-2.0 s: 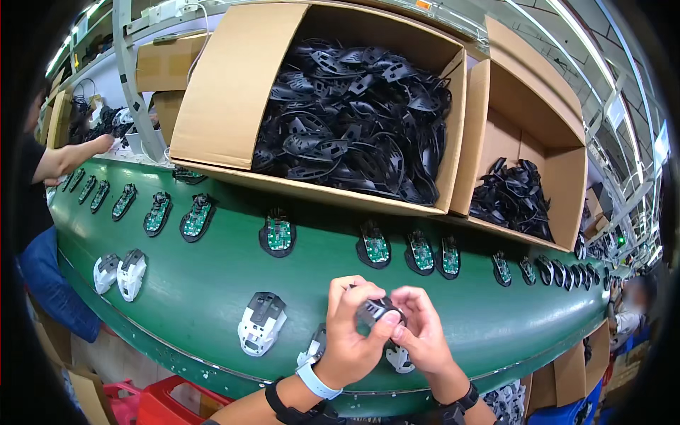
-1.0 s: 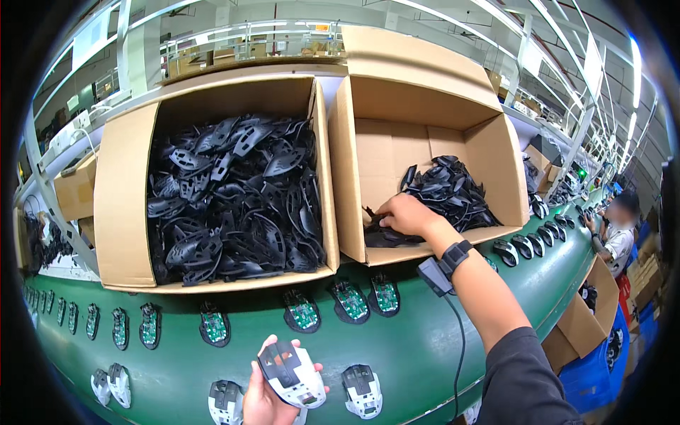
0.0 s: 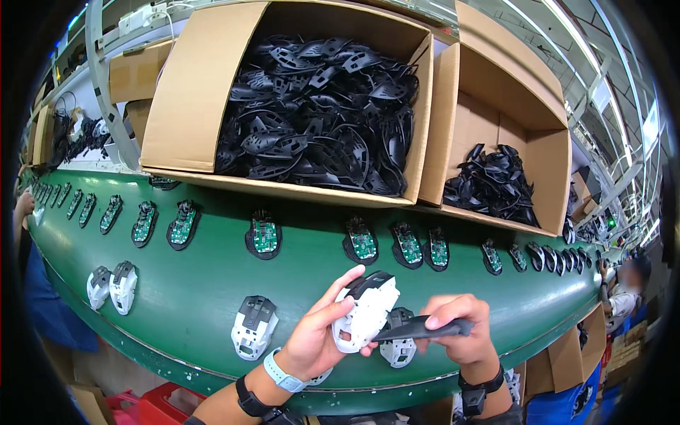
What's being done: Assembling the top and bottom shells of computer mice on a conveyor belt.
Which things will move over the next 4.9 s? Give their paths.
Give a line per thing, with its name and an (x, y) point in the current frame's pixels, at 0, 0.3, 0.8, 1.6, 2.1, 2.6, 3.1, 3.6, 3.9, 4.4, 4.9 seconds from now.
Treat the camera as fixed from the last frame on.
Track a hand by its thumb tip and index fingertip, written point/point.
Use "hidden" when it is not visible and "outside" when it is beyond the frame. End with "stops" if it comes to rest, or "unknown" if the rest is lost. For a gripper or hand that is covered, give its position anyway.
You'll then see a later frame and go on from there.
white and black mouse top shell: (364, 311) (368, 318) (363, 325) (416, 370) (469, 361) (513, 308) (529, 254) (536, 255) stops
white and black mouse top shell: (398, 340) (398, 340) (398, 340) (398, 340) (398, 340) (398, 340) (398, 340) (398, 340) (394, 332) (320, 274) (337, 290)
slim black side panel: (421, 328) (410, 350) (391, 332) (382, 339) hidden hidden hidden hidden hidden hidden hidden
black perforated side panel: hidden hidden hidden hidden hidden hidden hidden hidden hidden (348, 154) (373, 274)
left hand: (345, 298)/(360, 271) (356, 304)/(369, 278) (364, 317)/(375, 285) (369, 378)/(361, 328) (429, 378)/(418, 336) (400, 391)/(406, 388) (364, 403)/(369, 405) outside (379, 361)/(349, 304) (326, 268)/(307, 232) (347, 287)/(335, 246)
right hand: (421, 347)/(428, 326) (426, 352)/(426, 333) (385, 356)/(381, 327) (389, 403)/(419, 340) (441, 369)/(462, 323) (497, 321)/(504, 305) (522, 265)/(522, 253) (454, 328)/(475, 299) (394, 341)/(402, 306) (341, 160)/(349, 154) (389, 285)/(391, 264)

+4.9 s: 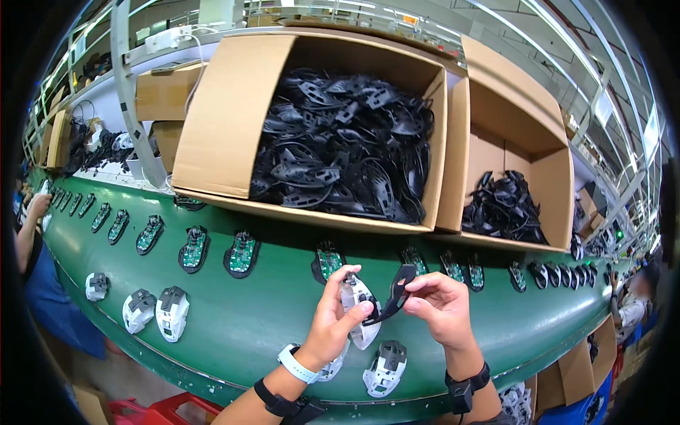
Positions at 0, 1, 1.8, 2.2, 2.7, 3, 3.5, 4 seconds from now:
white and black mouse top shell: (359, 310) (356, 319) (346, 307) (345, 308) (357, 312) (368, 321) (361, 318) (365, 326)
black perforated side panel: (393, 295) (361, 312) (341, 314) (326, 311) hidden hidden hidden hidden
slim black side panel: hidden hidden hidden (459, 210) (439, 264) (402, 280) (425, 313) (388, 330)
left hand: (370, 307)/(357, 271) (368, 316)/(342, 284) (327, 287)/(336, 268) (322, 282)/(336, 268) (355, 310)/(350, 276) (367, 313)/(365, 285) (352, 302)/(361, 288) (364, 313)/(363, 295)
right hand: (407, 304)/(409, 285) (365, 322)/(370, 289) (467, 227)/(462, 210) (467, 209)/(460, 204) (469, 275)/(464, 269) (394, 316)/(401, 301) (432, 298)/(428, 297) (367, 356)/(386, 321)

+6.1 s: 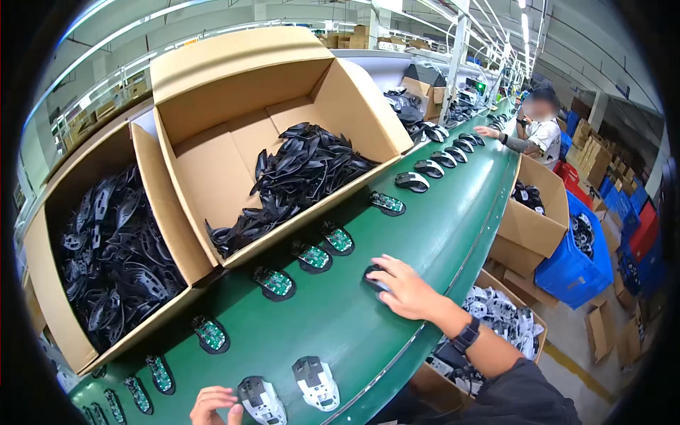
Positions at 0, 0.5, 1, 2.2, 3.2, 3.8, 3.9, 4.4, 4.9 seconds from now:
white and black mouse top shell: (378, 277) (395, 190) (390, 194) (401, 190) stops
white and black mouse top shell: (316, 382) (316, 382) (316, 382) (234, 379) (256, 378) (259, 374) (260, 373) (227, 393) (227, 385)
black perforated side panel: hidden hidden hidden hidden (211, 371) (218, 375) (220, 375) (198, 403) (211, 396)
left hand: (268, 395)/(261, 389) (230, 393)/(223, 392) (194, 421)/(190, 420) (192, 383)/(190, 361) (220, 382)/(204, 364) (214, 378)/(205, 370) (214, 377)/(206, 370) (184, 398)/(171, 386) (206, 406)/(189, 396)
right hand: (373, 303)/(362, 281) (398, 202)/(391, 190) (391, 194)/(385, 185) (185, 373)/(170, 352) (220, 376)/(211, 371) (226, 377)/(214, 374) (232, 376)/(214, 375) (212, 399)/(192, 376) (216, 405)/(204, 378)

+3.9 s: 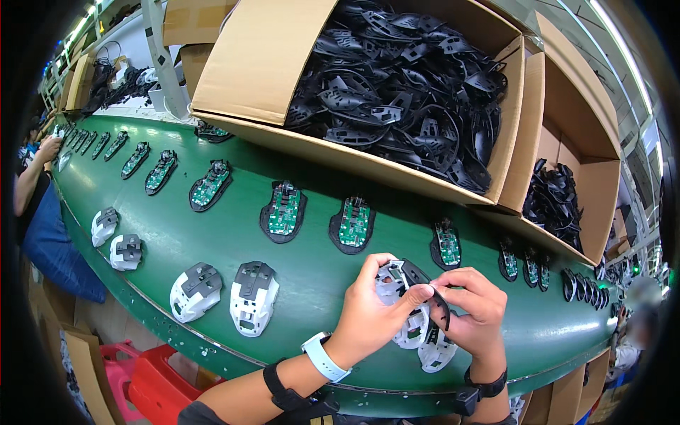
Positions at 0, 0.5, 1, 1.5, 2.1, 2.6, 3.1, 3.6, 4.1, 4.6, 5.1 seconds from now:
white and black mouse top shell: (403, 304) (383, 297) (404, 293) (378, 288) (382, 273) (396, 282) (394, 281) (398, 286) (444, 284) (464, 284) (556, 296)
black perforated side panel: (429, 291) (397, 302) (407, 304) (356, 293) hidden hidden hidden hidden hidden hidden hidden
slim black side panel: hidden hidden hidden hidden (536, 173) (436, 275) (427, 276) (417, 283) (427, 255) hidden hidden
left hand: (428, 289)/(405, 270) (398, 289)/(378, 257) (396, 311)/(389, 286) (352, 245)/(382, 242) (376, 273)/(382, 248) (390, 273)/(390, 238) (379, 264)/(383, 233) (378, 269)/(383, 239) (399, 312)/(403, 263) (423, 302)/(409, 256) (422, 342)/(432, 336)
right hand: (435, 300)/(435, 289) (426, 314)/(406, 267) (405, 318)/(405, 277) (512, 175)/(507, 184) (528, 180)/(524, 177) (435, 288)/(448, 278) (426, 303)/(433, 249) (417, 311)/(422, 259) (419, 334)/(458, 255) (440, 313)/(472, 246) (538, 298)/(549, 283)

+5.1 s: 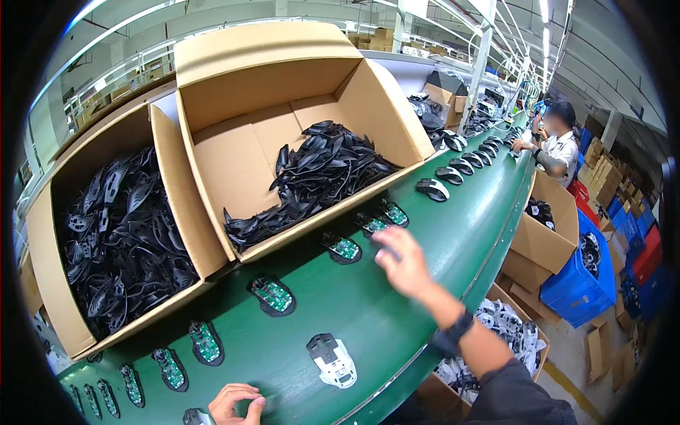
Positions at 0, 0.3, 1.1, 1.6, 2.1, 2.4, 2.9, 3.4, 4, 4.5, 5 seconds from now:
white and black mouse top shell: (387, 244) (394, 202) (414, 227) (416, 229) (424, 222) stops
white and black mouse top shell: (331, 360) (331, 360) (331, 360) (331, 360) (331, 360) (265, 387) (258, 377) (238, 381) (238, 383) (228, 393) (228, 387)
black perforated side panel: hidden hidden hidden hidden hidden hidden (148, 259) (187, 336) (220, 372) (218, 392) (227, 397)
left hand: (276, 400)/(270, 396) (270, 394)/(267, 390) (263, 401)/(257, 399) (258, 402)/(251, 401) (264, 400)/(258, 399) (239, 382)/(236, 350) (234, 368)/(228, 349) (228, 378)/(207, 357) (235, 381)/(208, 362) (213, 395)/(196, 383) (219, 398)/(196, 378)
right hand: (376, 259)/(372, 239) (388, 208)/(388, 195) (416, 229)/(409, 215) (415, 226)/(407, 212) (342, 334)/(346, 301) (257, 401)/(236, 371) (150, 273)/(148, 265) (189, 335)/(180, 324) (240, 382)/(225, 374) (234, 410)/(218, 380) (231, 405)/(223, 377)

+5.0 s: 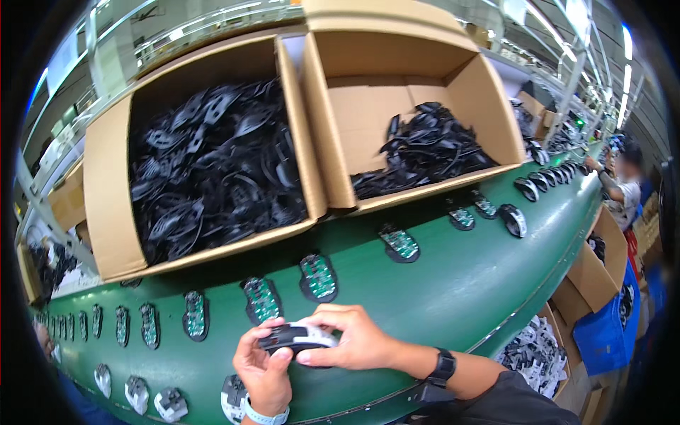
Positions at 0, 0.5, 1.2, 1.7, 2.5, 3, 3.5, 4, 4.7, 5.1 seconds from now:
white and black mouse top shell: (299, 339) (288, 341) (294, 344) (309, 339) (287, 340) (297, 340) (292, 333) (280, 328) (302, 306) (299, 322)
black perforated side panel: (297, 348) (283, 358) hidden hidden hidden hidden hidden hidden hidden hidden
slim black side panel: hidden hidden (395, 134) (395, 139) (314, 321) (329, 336) (324, 324) (309, 312) (322, 312) (272, 303)
left hand: (291, 349)/(267, 323) (263, 329)/(258, 297) (287, 337)/(287, 303) (298, 334)/(302, 318) (273, 350)/(270, 316) (291, 346)/(290, 319) (288, 342)/(275, 303) (263, 335)/(243, 300) (323, 359)/(294, 324) (276, 354)/(276, 338)
right hand: (301, 358)/(298, 327) (391, 156)/(391, 150) (404, 150)/(402, 145) (409, 151)/(408, 149) (343, 318)/(335, 331) (333, 357)/(350, 355) (323, 354)/(326, 353) (314, 344)/(324, 346) (314, 339)/(303, 334) (312, 353)/(322, 295)

